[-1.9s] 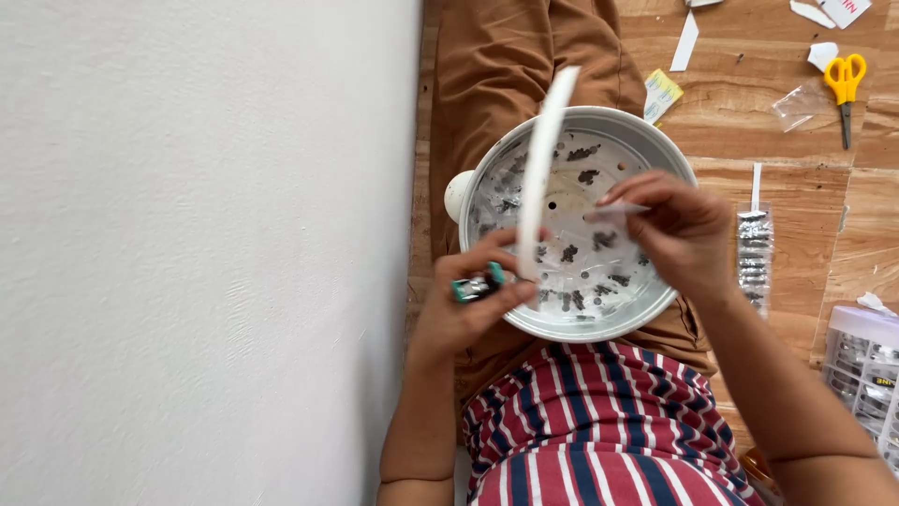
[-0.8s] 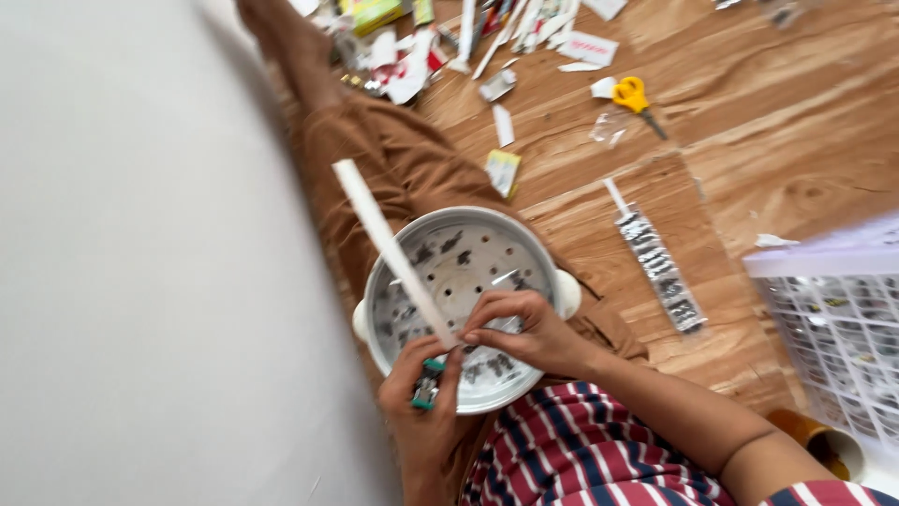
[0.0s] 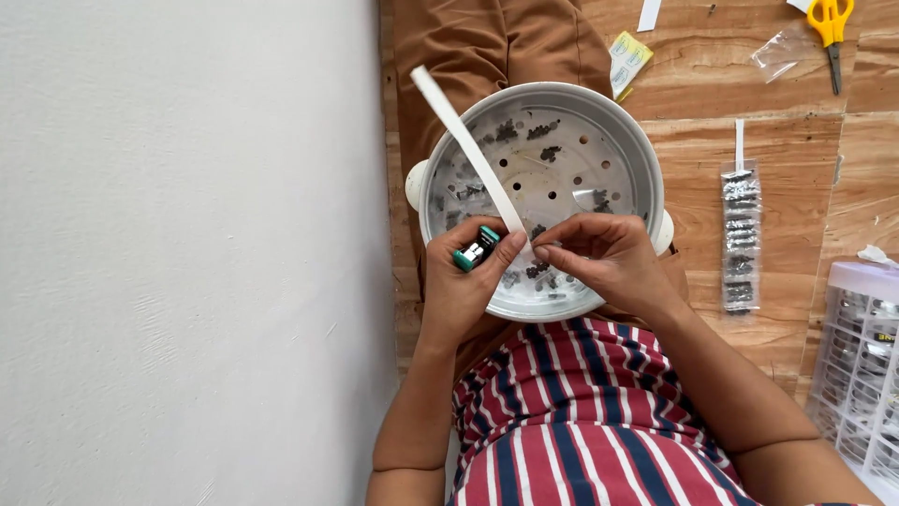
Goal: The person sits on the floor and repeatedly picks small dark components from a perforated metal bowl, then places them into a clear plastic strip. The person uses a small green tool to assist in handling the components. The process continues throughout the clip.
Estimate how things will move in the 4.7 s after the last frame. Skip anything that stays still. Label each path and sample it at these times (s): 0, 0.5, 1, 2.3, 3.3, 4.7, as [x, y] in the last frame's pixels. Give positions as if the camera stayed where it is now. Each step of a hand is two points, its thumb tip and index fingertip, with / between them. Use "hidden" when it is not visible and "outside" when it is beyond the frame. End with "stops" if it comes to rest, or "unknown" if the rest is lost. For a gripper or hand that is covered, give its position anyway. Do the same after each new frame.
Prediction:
long white paper strip: [473, 152] [473, 161] [470, 169] [478, 157] [495, 161] [412, 168]
small green stapler: [476, 249] [473, 248] [469, 244] [514, 241] [517, 256] [401, 253]
small clear packet of dark bits: [538, 263] [531, 265] [528, 261] [548, 244] [539, 263] [436, 271]
left hand: [530, 235]/[519, 240] [520, 235]/[511, 239] [521, 237]/[502, 226] [539, 260]/[529, 217] [540, 273]/[537, 246] [437, 243]/[429, 246]
right hand: [538, 257]/[537, 243] [527, 259]/[528, 244] [527, 258]/[527, 246] [545, 232]/[546, 230] [541, 265]/[540, 234] [528, 148]/[520, 138]

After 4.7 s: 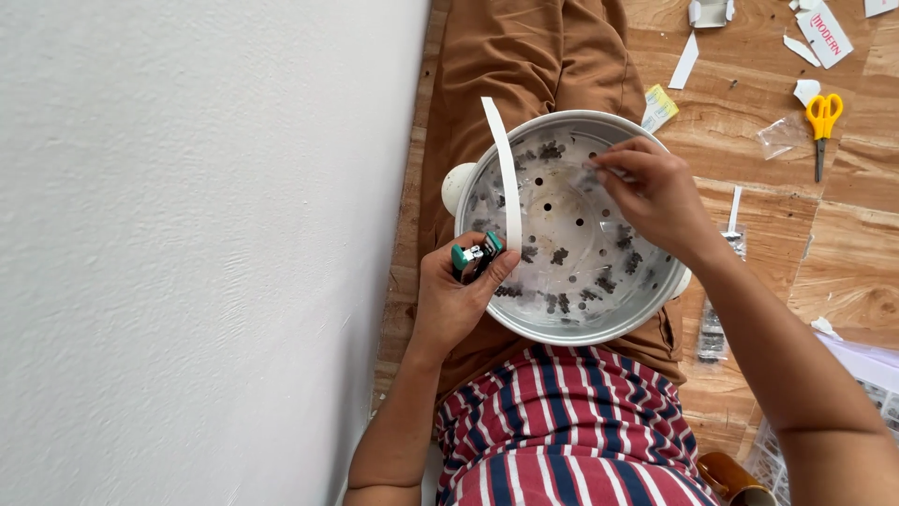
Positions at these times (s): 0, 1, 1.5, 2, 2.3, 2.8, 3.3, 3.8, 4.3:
long white paper strip: [508, 173] [599, 180] [582, 165] [562, 171] [563, 174] [567, 176] [573, 177] [585, 172] [553, 164]
small green stapler: [476, 257] [554, 251] [555, 251] [552, 254] [552, 253] [554, 249] [577, 270] [578, 280] [543, 238]
small clear packet of dark bits: [511, 282] [608, 296] hidden hidden hidden hidden hidden hidden hidden
small clear packet of dark bits: [591, 180] [623, 274] [601, 267] [599, 278] [596, 278] [598, 280] [605, 278] [607, 285] [583, 270]
left hand: [519, 254]/[507, 256] [615, 250]/[601, 245] [603, 252]/[595, 256] [596, 258]/[585, 260] [595, 254]/[581, 262] [594, 254]/[578, 263] [589, 286]/[589, 242] [599, 295]/[598, 266] [585, 276]/[562, 228]
right hand: [600, 176]/[593, 164] [610, 277]/[624, 249] [589, 295]/[592, 251] [581, 279]/[578, 267] [582, 277]/[577, 269] [586, 278]/[581, 270] [599, 278]/[594, 268] [599, 290]/[601, 263] [587, 292]/[591, 249]

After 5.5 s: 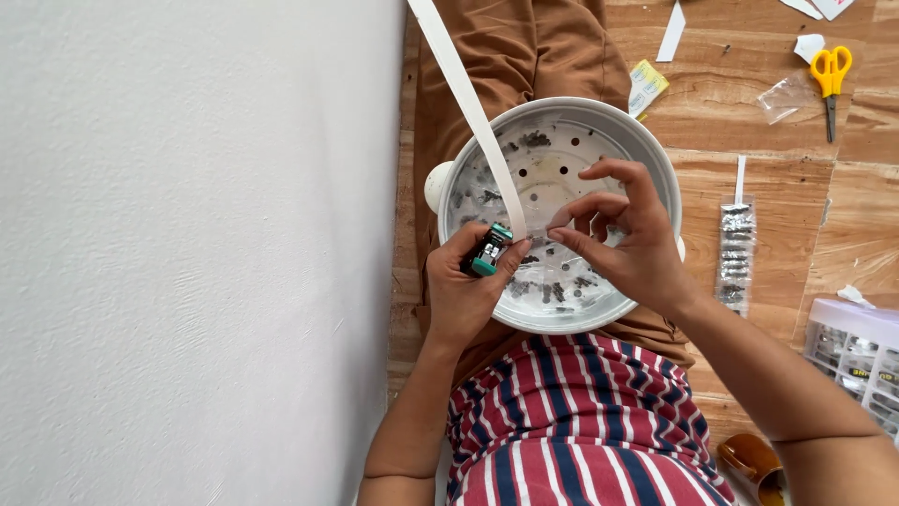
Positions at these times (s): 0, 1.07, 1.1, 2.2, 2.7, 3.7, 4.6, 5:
long white paper strip: [475, 112] [504, 171] [503, 166] [535, 156] [522, 161] [516, 165] [534, 153] [576, 138]
small green stapler: [489, 250] [509, 244] [506, 243] [521, 245] [526, 240] [525, 243] [525, 223] [521, 221]
small clear packet of dark bits: [545, 236] [568, 261] [567, 260] [558, 260] [562, 265] [559, 268] [567, 260] [579, 243]
left hand: [527, 248]/[511, 241] [556, 244]/[534, 266] [552, 240]/[533, 262] [555, 241]/[541, 252] [565, 246]/[538, 257] [558, 250]/[536, 264] [576, 238]/[548, 239] [548, 239]/[527, 196]
right hand: [552, 236]/[582, 175] [561, 272]/[555, 248] [556, 281]/[550, 250] [544, 274]/[542, 261] [552, 273]/[548, 265] [546, 272]/[543, 265] [553, 264]/[548, 259] [580, 246]/[576, 244]

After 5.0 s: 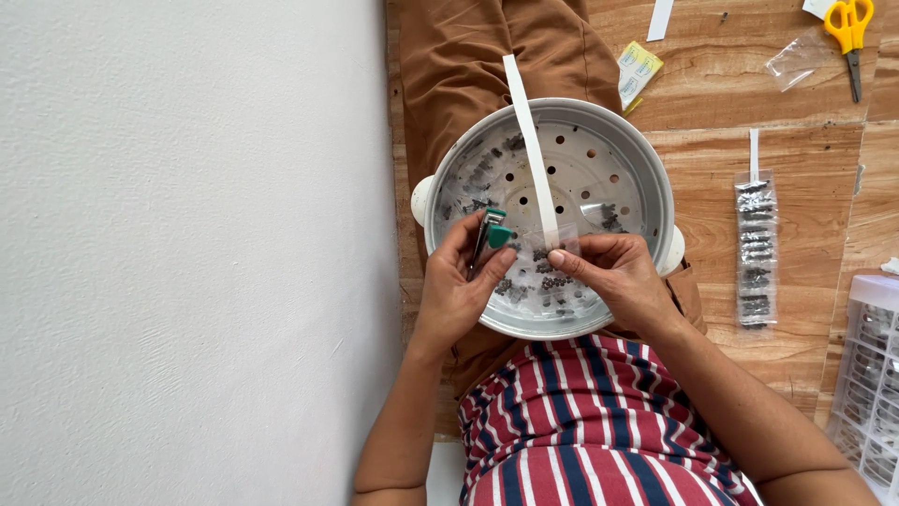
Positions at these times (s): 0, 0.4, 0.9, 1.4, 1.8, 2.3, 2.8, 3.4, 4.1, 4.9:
long white paper strip: [534, 149] [535, 155] [539, 155] [514, 164] [486, 185] [363, 152] [418, 152] [527, 127] [485, 190] [480, 177]
small green stapler: [487, 238] [491, 233] [525, 265] [522, 271] [484, 257] [407, 259] [442, 264] [499, 260] [492, 247] [497, 259]
small clear packet of dark bits: [549, 254] [557, 261] [560, 267] [550, 275] [528, 261] hidden hidden hidden hidden hidden
small clear packet of dark bits: hidden hidden hidden hidden hidden [493, 153] [520, 223] [551, 246] [560, 282] [542, 281]
left hand: [513, 254]/[493, 211] [531, 242]/[505, 217] [536, 280]/[536, 240] [538, 285]/[539, 255] [504, 272]/[488, 228] [444, 254]/[432, 256] [478, 265]/[459, 261] [527, 254]/[519, 249] [537, 255]/[525, 270] [530, 262]/[512, 284]
right hand: [549, 258]/[547, 255] [549, 260]/[545, 254] [553, 268]/[545, 258] [546, 284]/[544, 253] [530, 275]/[535, 239] [508, 176]/[501, 152] [526, 222]/[531, 204] [558, 245]/[561, 235] [575, 294]/[574, 286] [532, 313]/[530, 282]

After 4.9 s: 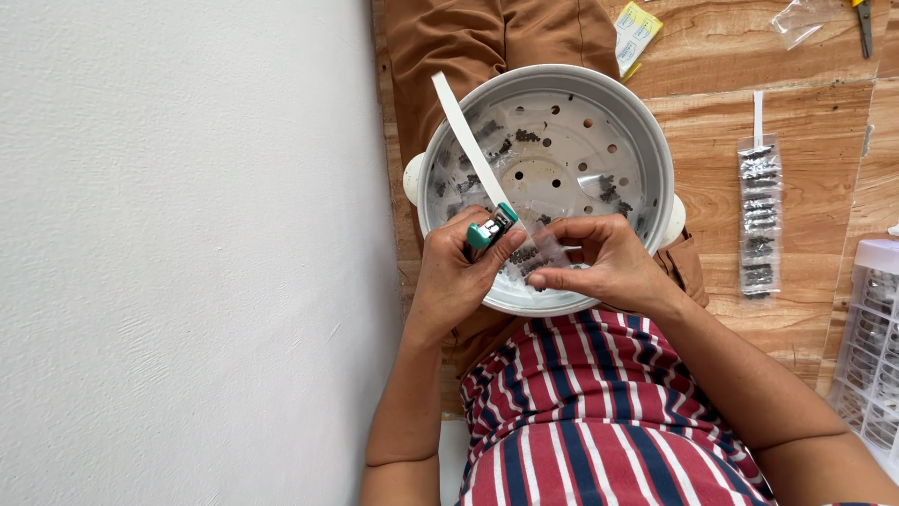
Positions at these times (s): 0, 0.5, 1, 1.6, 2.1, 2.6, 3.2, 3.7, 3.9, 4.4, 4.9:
long white paper strip: [469, 143] [471, 146] [505, 142] [506, 137] [505, 138] [449, 130] [481, 116] [413, 114] [445, 137] [456, 135] [469, 128]
small green stapler: [490, 229] [495, 230] [490, 219] [518, 247] [513, 257] [454, 234] [448, 243] [445, 222] [459, 223] [433, 226] [444, 228]
small clear packet of dark bits: hidden hidden hidden hidden hidden hidden [490, 211] [531, 263] [524, 250] [518, 233] [515, 239]
left hand: [525, 231]/[506, 254] [528, 232]/[506, 255] [507, 227]/[507, 198] [527, 258]/[529, 222] [523, 265]/[523, 243] [496, 239]/[481, 227] [482, 240]/[470, 234] [480, 224]/[467, 221] [507, 238]/[488, 224] [503, 212]/[479, 209] [505, 215]/[481, 207]
right hand: [528, 283]/[526, 252] [526, 260]/[523, 255] [539, 247]/[533, 242] [546, 251]/[539, 241] [534, 266]/[533, 239] [510, 258]/[506, 220] [492, 241]/[488, 195] [540, 259]/[536, 250] [520, 242]/[516, 228] [505, 262]/[506, 235] [505, 242]/[501, 232]

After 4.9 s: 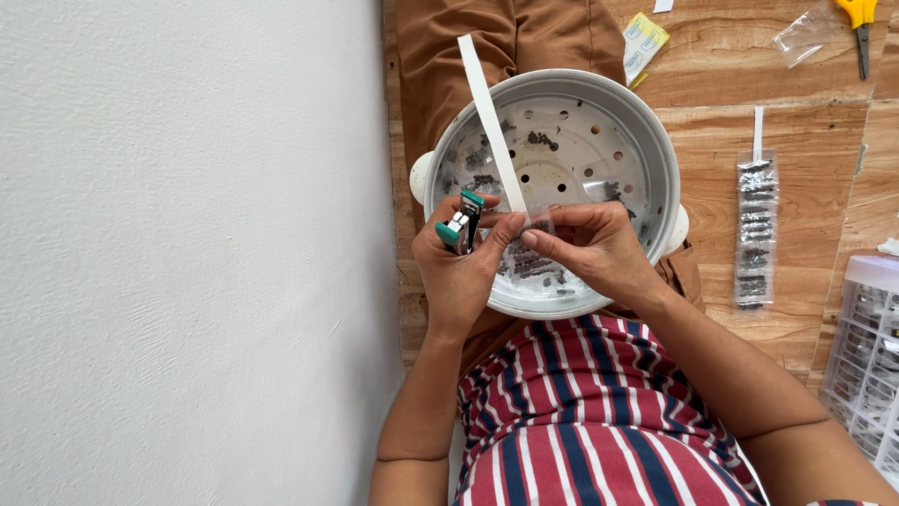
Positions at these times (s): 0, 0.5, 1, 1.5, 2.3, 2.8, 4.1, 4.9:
long white paper strip: [490, 124] [517, 129] [534, 111] [519, 104] [422, 99] [523, 107] [467, 122] [528, 132]
small green stapler: [461, 222] [446, 212] [521, 232] [534, 239] [438, 228] [463, 246] [492, 233] [499, 223]
small clear packet of dark bits: [531, 236] [543, 231] [571, 228] [567, 235] hidden hidden hidden hidden
small clear packet of dark bits: [542, 141] [542, 141] [542, 141] [542, 141] [535, 135] [553, 214] [537, 248] [552, 230]
left hand: [523, 212]/[499, 202] [514, 209]/[491, 196] [535, 249]/[528, 198] [549, 251]/[545, 219] [488, 222]/[478, 219] [532, 258]/[517, 239] [526, 228]/[517, 239] [511, 239]/[502, 182]
right hand: [519, 239]/[515, 229] [535, 234]/[531, 220] [568, 233]/[564, 223] [554, 283]/[550, 215] [533, 149]/[532, 126] [548, 220]/[550, 208] [526, 280]/[525, 242] [547, 239]/[545, 226]

